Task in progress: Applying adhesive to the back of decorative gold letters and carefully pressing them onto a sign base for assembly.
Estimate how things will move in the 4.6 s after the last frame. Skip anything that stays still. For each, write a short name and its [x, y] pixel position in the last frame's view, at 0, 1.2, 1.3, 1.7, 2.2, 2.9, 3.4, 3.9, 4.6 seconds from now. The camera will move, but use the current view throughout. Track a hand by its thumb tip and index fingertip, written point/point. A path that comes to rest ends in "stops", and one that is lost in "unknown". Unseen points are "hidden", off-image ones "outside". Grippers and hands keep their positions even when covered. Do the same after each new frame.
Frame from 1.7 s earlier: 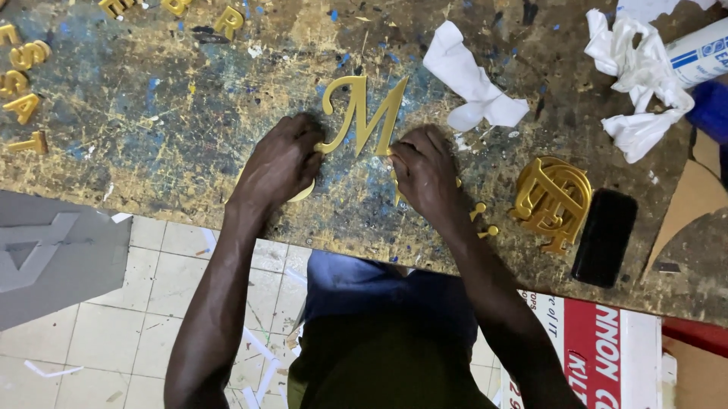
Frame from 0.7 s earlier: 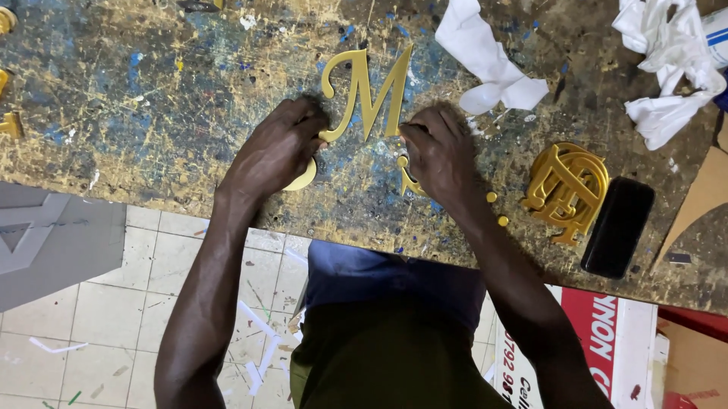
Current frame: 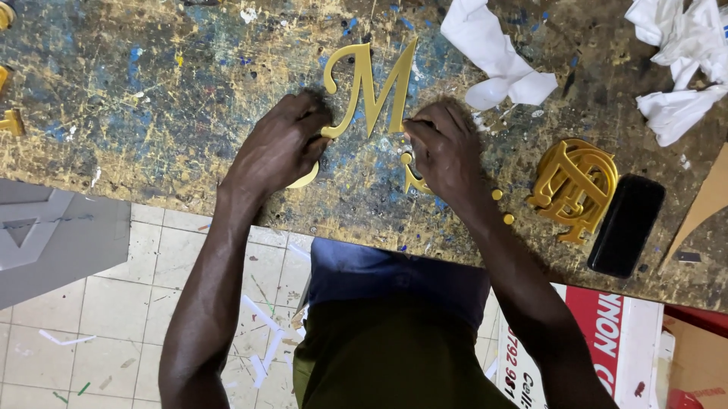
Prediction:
left hand: [329, 141]/[331, 124] [334, 141]/[336, 124] [335, 141]/[337, 124] [343, 139]/[342, 118] [405, 137]/[410, 124] [407, 133]/[413, 125] [408, 132]/[416, 125] [406, 134]/[413, 128] [364, 96]/[366, 87]
right hand: [411, 127]/[403, 127] [414, 130]/[404, 127] [413, 129]/[405, 126] [423, 130]/[415, 115] [429, 132]/[422, 119] [443, 135]/[437, 102] [446, 141]/[440, 106] [444, 141]/[439, 105] [440, 129]/[426, 120]

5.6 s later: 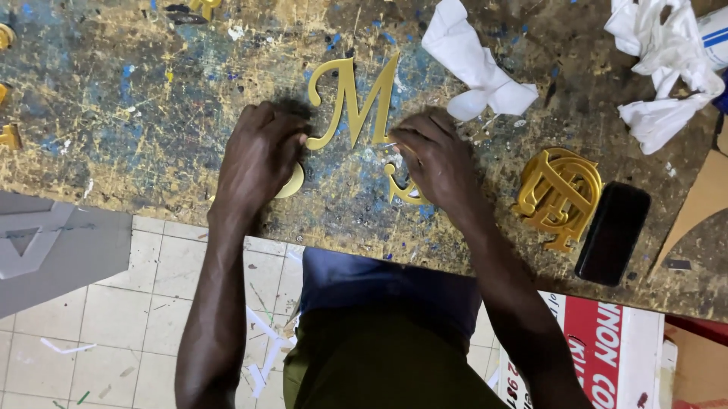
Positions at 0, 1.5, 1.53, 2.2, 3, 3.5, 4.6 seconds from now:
left hand: [306, 135]/[307, 128] [318, 150]/[320, 138] [319, 149]/[319, 137] [345, 121]/[331, 121] [343, 122]/[332, 122] [339, 118]/[328, 113] [332, 107]/[326, 100]
right hand: [396, 142]/[388, 137] [397, 139]/[391, 145] [397, 138]/[390, 145] [398, 138]/[394, 148] [398, 138]/[395, 145] [387, 144]/[387, 142] [400, 122]/[394, 118]

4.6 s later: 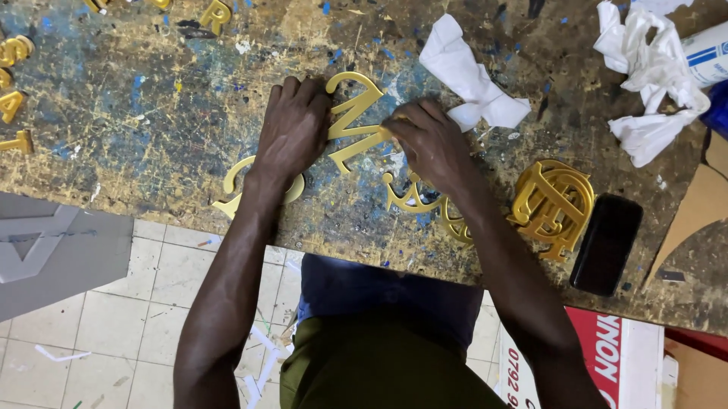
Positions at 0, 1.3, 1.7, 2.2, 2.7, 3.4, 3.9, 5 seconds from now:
right hand: [396, 134]/[390, 129] [405, 134]/[396, 126] [421, 139]/[409, 120] [415, 129]/[407, 125] [391, 106]/[382, 105] [393, 108]/[380, 108] [402, 118]/[378, 106] [382, 97]/[363, 84]

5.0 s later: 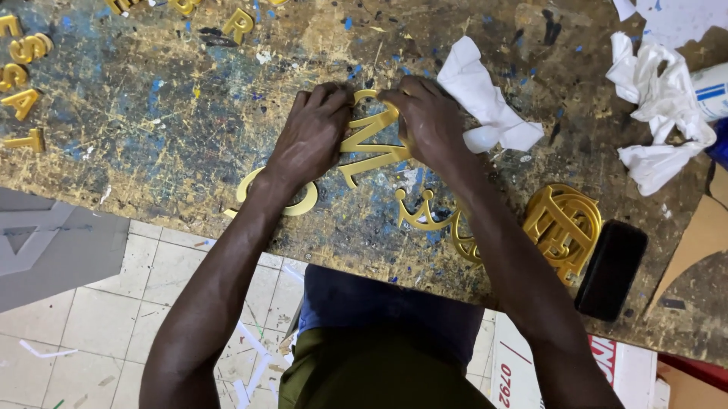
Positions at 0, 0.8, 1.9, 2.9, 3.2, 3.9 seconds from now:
right hand: [400, 114]/[382, 101] [401, 125]/[387, 106] [379, 134]/[375, 126] [358, 126]/[360, 126] [356, 134]/[357, 123] [362, 128]/[359, 124]

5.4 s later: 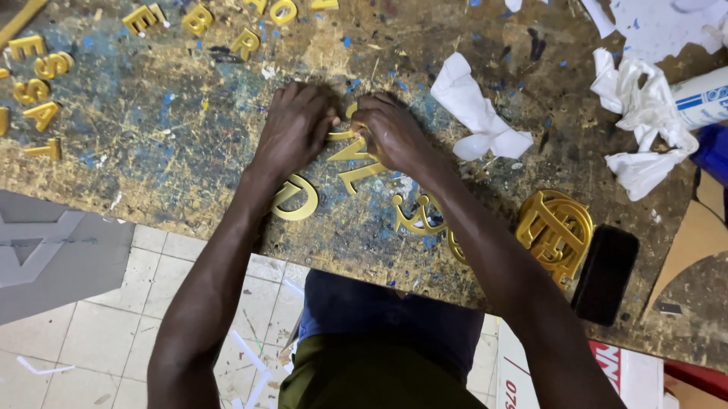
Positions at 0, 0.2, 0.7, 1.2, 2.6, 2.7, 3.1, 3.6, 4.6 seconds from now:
large gold script letter M: [356, 149] [354, 147] [355, 147] [353, 147] [360, 148] [362, 146] [366, 151] [377, 160] [374, 156]
left hand: [334, 124]/[332, 118] [323, 115]/[328, 114] [344, 142]/[343, 133] [318, 141]/[325, 131] [326, 163]/[325, 161] [329, 165]/[324, 160] [331, 168]/[327, 160] [361, 189]/[361, 179] [354, 179]/[354, 172]
right hand: [361, 136]/[359, 135] [362, 136]/[359, 134] [362, 135]/[363, 138] [361, 134]/[362, 138] [398, 147]/[390, 138] [408, 161]/[403, 145] [406, 176]/[400, 159] [427, 197]/[424, 185] [419, 193]/[413, 183]

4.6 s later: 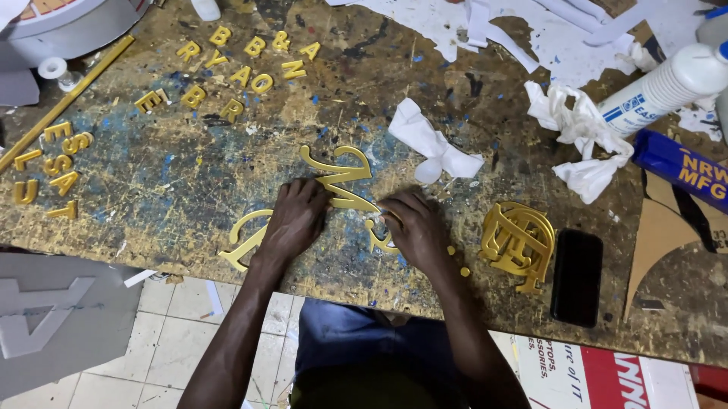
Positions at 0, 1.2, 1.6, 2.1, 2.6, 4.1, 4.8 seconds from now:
large gold script letter M: [342, 186] [334, 183] [332, 180] stops
left hand: [328, 209]/[329, 204] [303, 199]/[311, 192] [304, 202]/[311, 195] [307, 202]/[311, 195] [305, 213]/[308, 197] [318, 212]/[319, 201] [322, 206]/[322, 200]
right hand: [381, 212]/[376, 205] [362, 208]/[360, 210] [333, 210]/[330, 200] [325, 209]/[324, 198] [322, 206]/[322, 200] [325, 207]/[325, 207] [336, 211]/[333, 209]

